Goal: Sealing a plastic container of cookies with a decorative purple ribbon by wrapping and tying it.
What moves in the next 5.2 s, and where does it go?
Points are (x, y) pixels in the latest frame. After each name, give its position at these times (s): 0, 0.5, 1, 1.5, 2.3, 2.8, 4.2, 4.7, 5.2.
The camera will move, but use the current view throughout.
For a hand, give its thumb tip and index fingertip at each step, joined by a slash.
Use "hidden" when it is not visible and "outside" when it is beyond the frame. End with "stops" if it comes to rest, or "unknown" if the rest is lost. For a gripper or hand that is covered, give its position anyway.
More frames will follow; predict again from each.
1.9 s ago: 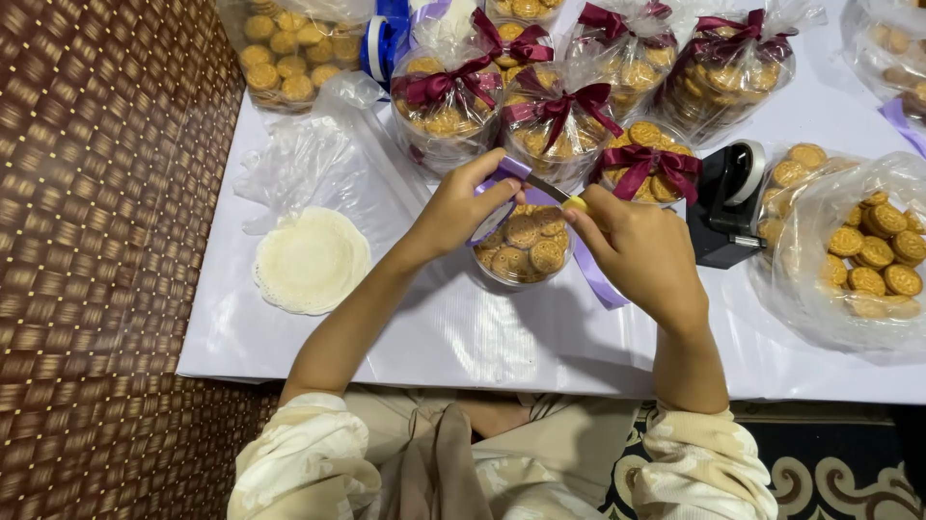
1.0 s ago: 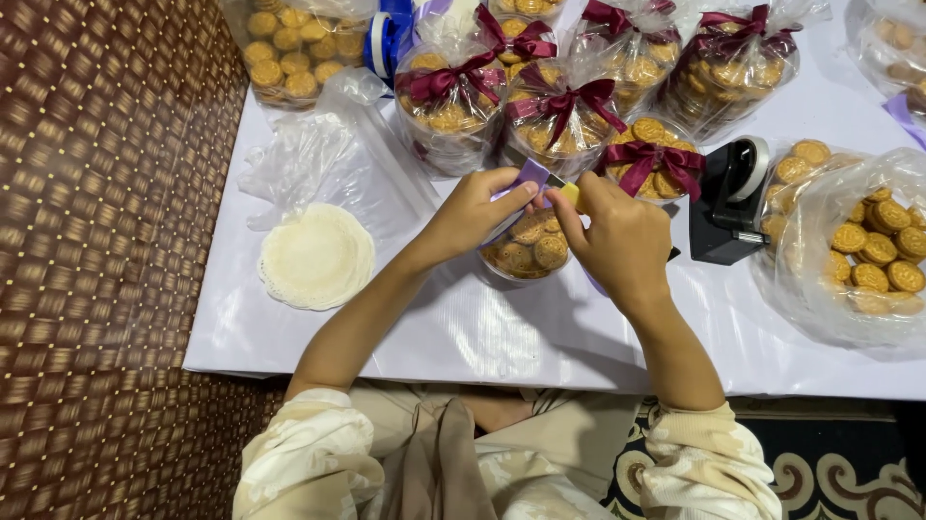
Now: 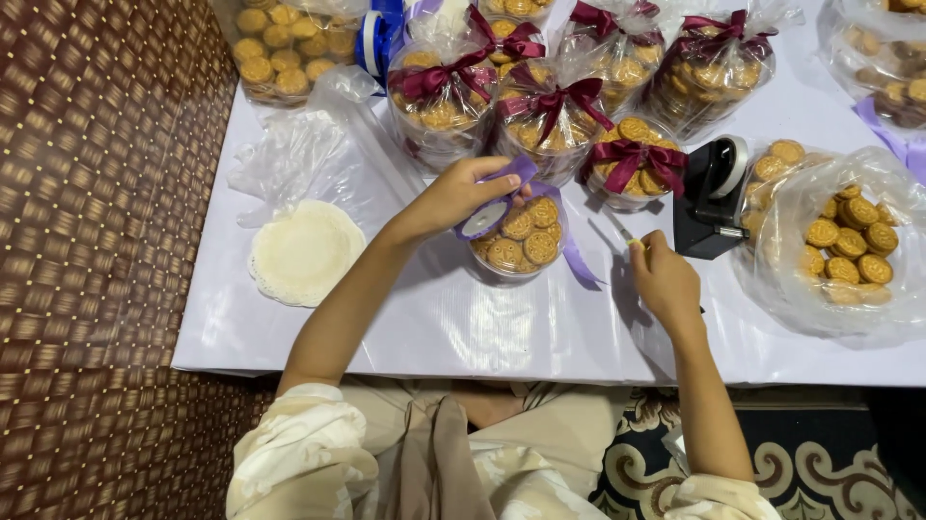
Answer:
purple ribbon spool: (483, 218) (503, 223) (505, 241) (451, 229) (381, 214) stops
cut strip of purple ribbon: (567, 243) (570, 246) (572, 230) (576, 221) (558, 228) (505, 252) (517, 282) stops
round clear plastic cookie container: (517, 238) (517, 238) (517, 238) (517, 238) (517, 238) (517, 238) (507, 230) (523, 221) (525, 277)
left hand: (520, 184)/(528, 195) (534, 193)/(547, 194) (539, 216)/(562, 174) (407, 190)/(420, 177) (508, 249)/(503, 183) (430, 225)/(426, 223) (488, 220)/(473, 188) (498, 221)/(475, 176) (499, 277)/(480, 239)
right hand: (636, 247)/(644, 253) (627, 237)/(639, 227) (556, 220)/(553, 218) (605, 199)/(597, 193) (558, 218)/(550, 224) (584, 276)/(575, 273) (542, 221)/(553, 201) (547, 221)/(572, 186) (554, 275)/(568, 247)

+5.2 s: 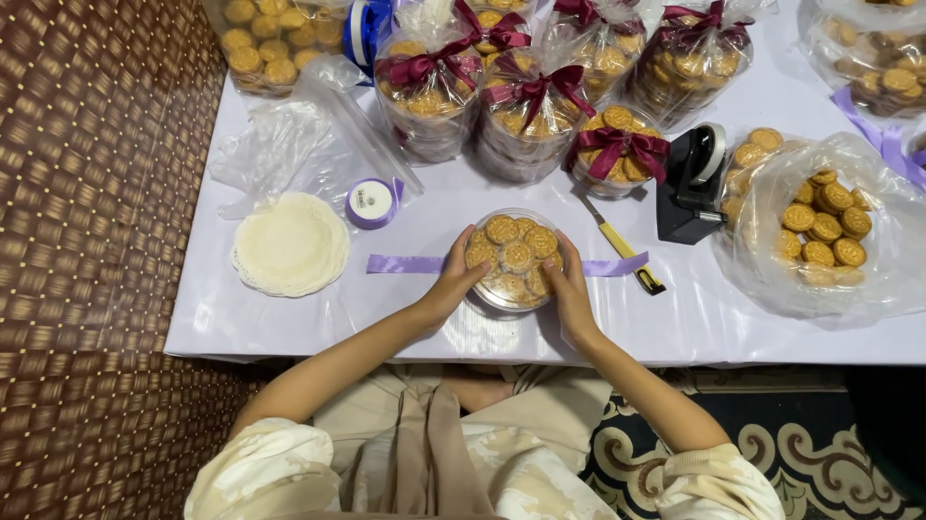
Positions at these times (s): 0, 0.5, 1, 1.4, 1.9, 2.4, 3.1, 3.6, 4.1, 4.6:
cut strip of purple ribbon: (506, 266) (506, 266) (508, 251) (510, 252) (514, 250) (623, 250) (623, 250) (454, 235) (454, 239) (437, 233)
round clear plastic cookie container: (514, 260) (506, 236) (508, 235) (514, 236) (518, 234) (516, 229) (520, 229) (510, 227) stops
left hand: (489, 263)/(471, 227) (483, 233)/(466, 200) (450, 259)/(446, 241) (452, 242)/(446, 245) (452, 238)/(475, 209) (487, 272)/(469, 191) (493, 278)/(480, 192) (468, 245)/(459, 205) (439, 254)/(433, 242) (418, 231)/(415, 224)
right hand: (543, 260)/(557, 233) (533, 234)/(547, 207) (532, 233)/(545, 194) (552, 232)/(557, 198) (557, 233)/(562, 199) (536, 265)/(564, 198) (528, 297)/(545, 210) (567, 273)/(562, 207) (568, 250)/(569, 221) (567, 248)/(571, 241)

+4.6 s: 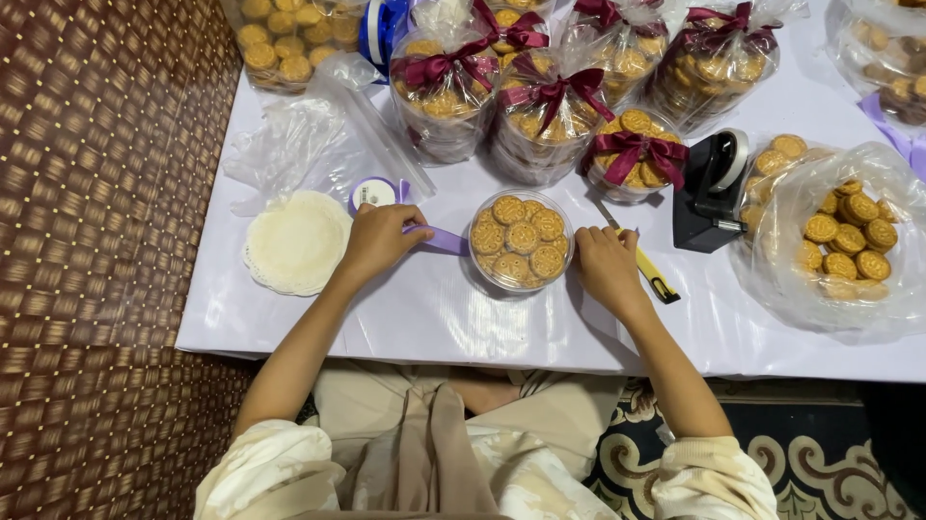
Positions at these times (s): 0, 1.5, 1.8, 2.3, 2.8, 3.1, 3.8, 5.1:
cut strip of purple ribbon: (446, 240) (517, 229) stops
left hand: (426, 237)/(423, 230) (507, 231)/(505, 229) (516, 263)/(510, 231) (510, 275)/(512, 229) (512, 274)/(513, 232) (512, 277)/(511, 234) (499, 276)/(509, 240) (494, 272)/(508, 250)
right hand: (576, 256)/(580, 249) (528, 235)/(544, 220) (546, 242)/(540, 233) (552, 246)/(539, 239) (551, 251)/(535, 246) (546, 252)/(531, 247) (536, 260)/(516, 236) (539, 259)/(531, 238)

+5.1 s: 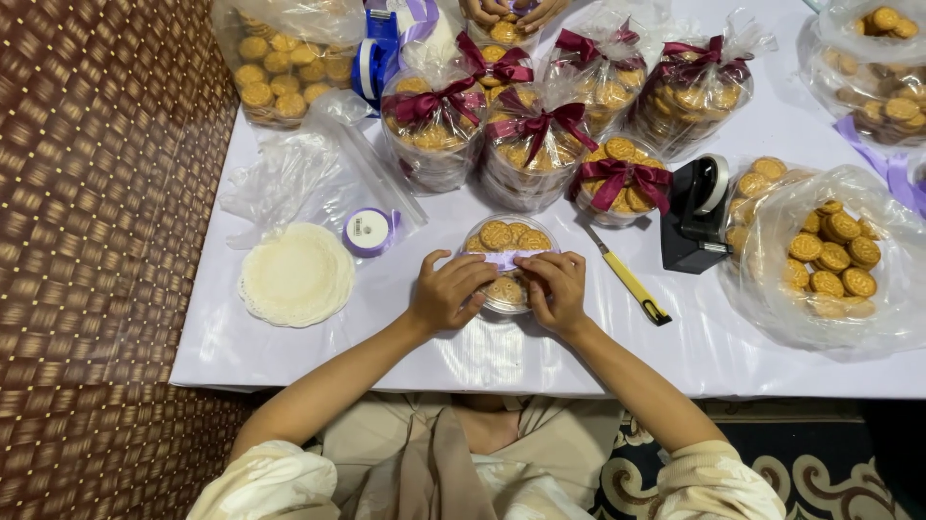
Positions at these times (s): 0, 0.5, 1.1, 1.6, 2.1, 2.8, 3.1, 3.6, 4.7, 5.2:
cut strip of purple ribbon: (505, 259) (507, 258) (512, 258) (517, 258) (514, 256) (531, 261) stops
right hand: (529, 281)/(520, 261) (532, 281)/(531, 265) (529, 280)/(533, 272) (582, 256)/(552, 256) (548, 268)/(528, 263) (619, 247)/(615, 237) (726, 225)/(727, 225) (705, 224)/(712, 232) (706, 266)/(708, 276) (728, 281)/(734, 295)

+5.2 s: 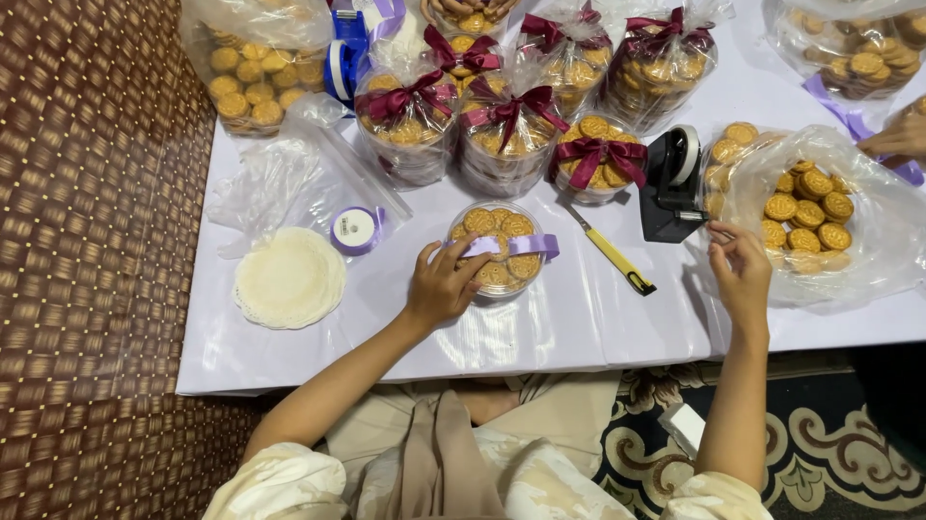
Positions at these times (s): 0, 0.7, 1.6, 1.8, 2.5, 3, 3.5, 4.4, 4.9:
cut strip of purple ribbon: (515, 246) (485, 247) stops
small piece of clear tape: (710, 231) (498, 233) (504, 223) (500, 233) (494, 240) stops
right hand: (709, 247)/(716, 260) (494, 233)/(495, 191) (515, 220)/(500, 226) (500, 234)/(495, 236) (496, 238)/(488, 238) (494, 239)/(488, 239) (491, 240)/(490, 243) (488, 243)/(491, 219) (491, 244)/(505, 196)

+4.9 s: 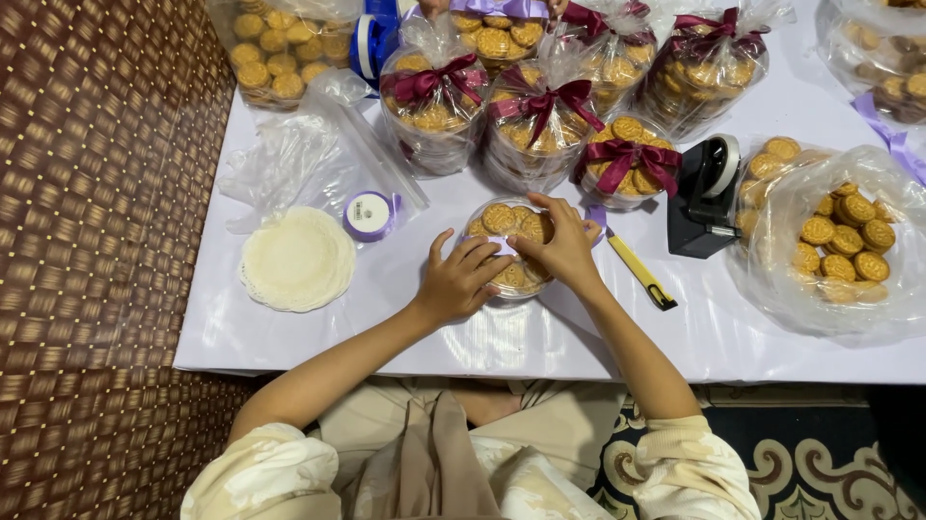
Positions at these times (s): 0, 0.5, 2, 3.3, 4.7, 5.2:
cut strip of purple ribbon: (502, 244) (504, 247) (509, 247) (509, 246) (516, 245) (525, 250)
right hand: (509, 244)/(528, 197) (511, 228)/(528, 201) (593, 212)/(604, 209) (538, 248)/(537, 248) (511, 247)/(552, 173) (583, 221)/(578, 204)

